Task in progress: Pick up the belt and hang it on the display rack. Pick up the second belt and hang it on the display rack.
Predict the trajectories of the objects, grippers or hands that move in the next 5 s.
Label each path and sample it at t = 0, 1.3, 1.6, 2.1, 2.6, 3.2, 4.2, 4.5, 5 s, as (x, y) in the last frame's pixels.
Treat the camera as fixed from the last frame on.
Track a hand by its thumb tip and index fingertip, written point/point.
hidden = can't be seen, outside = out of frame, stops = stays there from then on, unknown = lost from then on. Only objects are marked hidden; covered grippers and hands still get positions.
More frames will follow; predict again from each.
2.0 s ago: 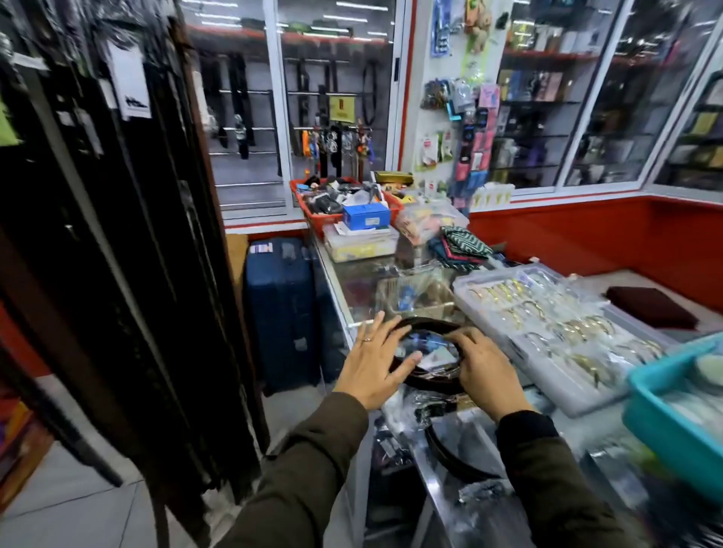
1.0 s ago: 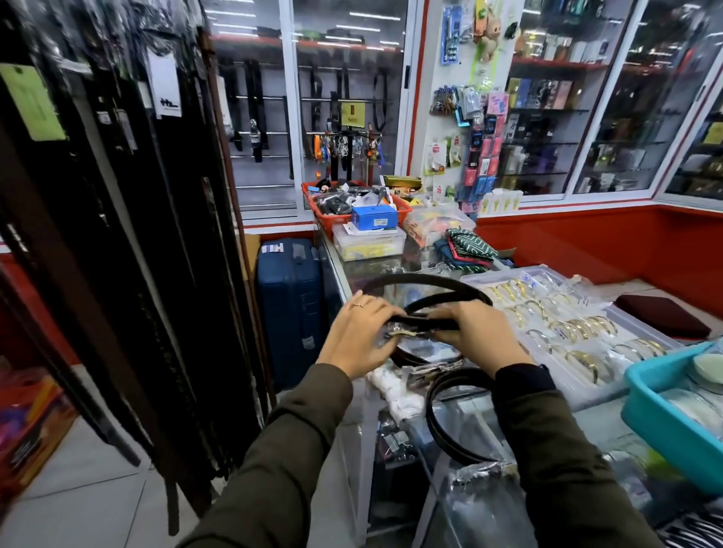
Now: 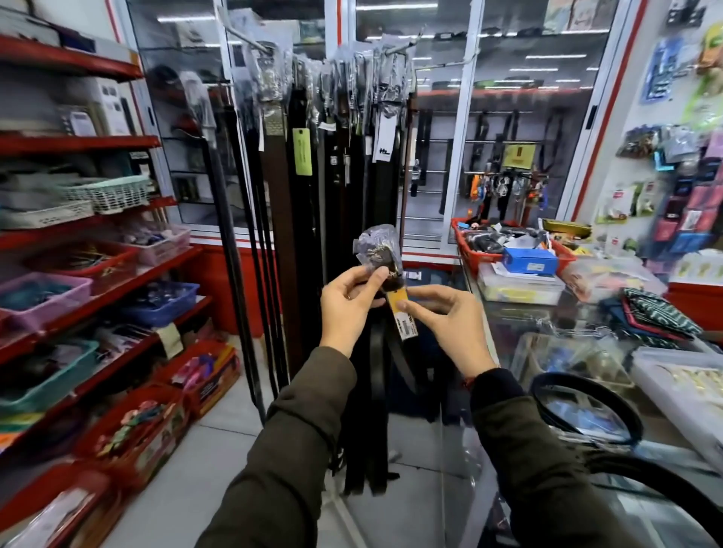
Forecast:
dark brown belt with yellow tag: (381, 356) (266, 224) (264, 225) (267, 234) (272, 256) stops
dark belt with yellow tag: (653, 495) hidden hidden hidden hidden (661, 520) (497, 467) (428, 440) (343, 429)
left hand: (382, 276)/(380, 273) (217, 50)/(228, 63) (227, 70)/(234, 77) (243, 113)/(240, 98) (382, 263)/(379, 236) (607, 494)/(591, 431) (446, 427)/(436, 397) (410, 390)/(408, 384) (325, 305)/(325, 294)
right hand: (400, 304)/(406, 291) (244, 73)/(249, 77) (248, 91)/(252, 93) (302, 138)/(293, 128) (417, 263)/(421, 236) (646, 526)/(627, 481) (473, 464)/(479, 452) (419, 415)/(428, 405) (341, 324)/(342, 309)

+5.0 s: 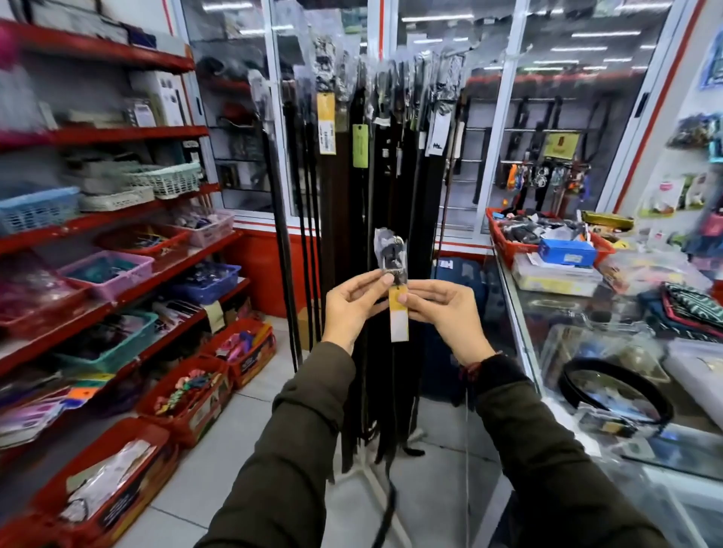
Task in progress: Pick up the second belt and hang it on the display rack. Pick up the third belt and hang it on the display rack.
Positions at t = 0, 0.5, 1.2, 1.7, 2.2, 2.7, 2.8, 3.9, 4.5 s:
dark belt with yellow tag: (396, 390) (341, 302) (330, 228) (337, 243) stops
black belt with silver buckle: (613, 395) (613, 395) (613, 395) (613, 395) (613, 395) (613, 395) (613, 395) (559, 372) (473, 344)
left hand: (389, 282)/(387, 273) (325, 172)/(323, 163) (310, 78)/(312, 82) (323, 136)/(317, 110) (405, 255)/(401, 225) (520, 358)/(517, 328) (545, 375)/(544, 342) (530, 376)/(540, 360) (465, 307)/(458, 302)
right hand: (403, 299)/(402, 287) (339, 176)/(342, 167) (324, 84)/(326, 84) (358, 145)/(360, 121) (426, 255)/(441, 225) (562, 380)/(568, 350) (594, 402)/(599, 373) (550, 399)/(547, 391) (476, 315)/(471, 314)

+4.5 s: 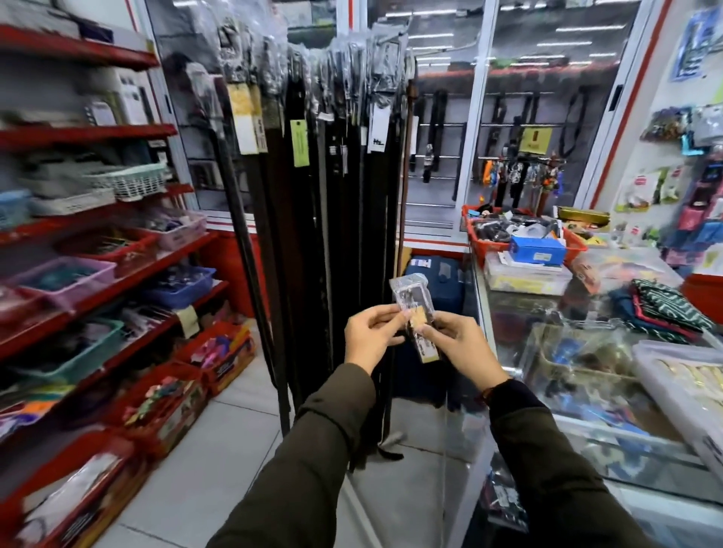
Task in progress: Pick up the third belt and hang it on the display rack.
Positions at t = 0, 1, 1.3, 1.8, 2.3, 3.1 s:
black belt with silver buckle: (416, 356) (400, 216) (406, 193) (405, 200) (398, 208) (385, 212)
left hand: (406, 315)/(401, 310) (390, 118)/(389, 115) (398, 64)/(398, 65) (399, 73)/(396, 77) (391, 89)/(380, 81) (384, 135)/(382, 92)
right hand: (416, 325)/(412, 323) (407, 135)/(414, 111) (417, 82)/(432, 53) (415, 92)/(424, 70) (420, 99)/(418, 80) (394, 132)/(402, 91)

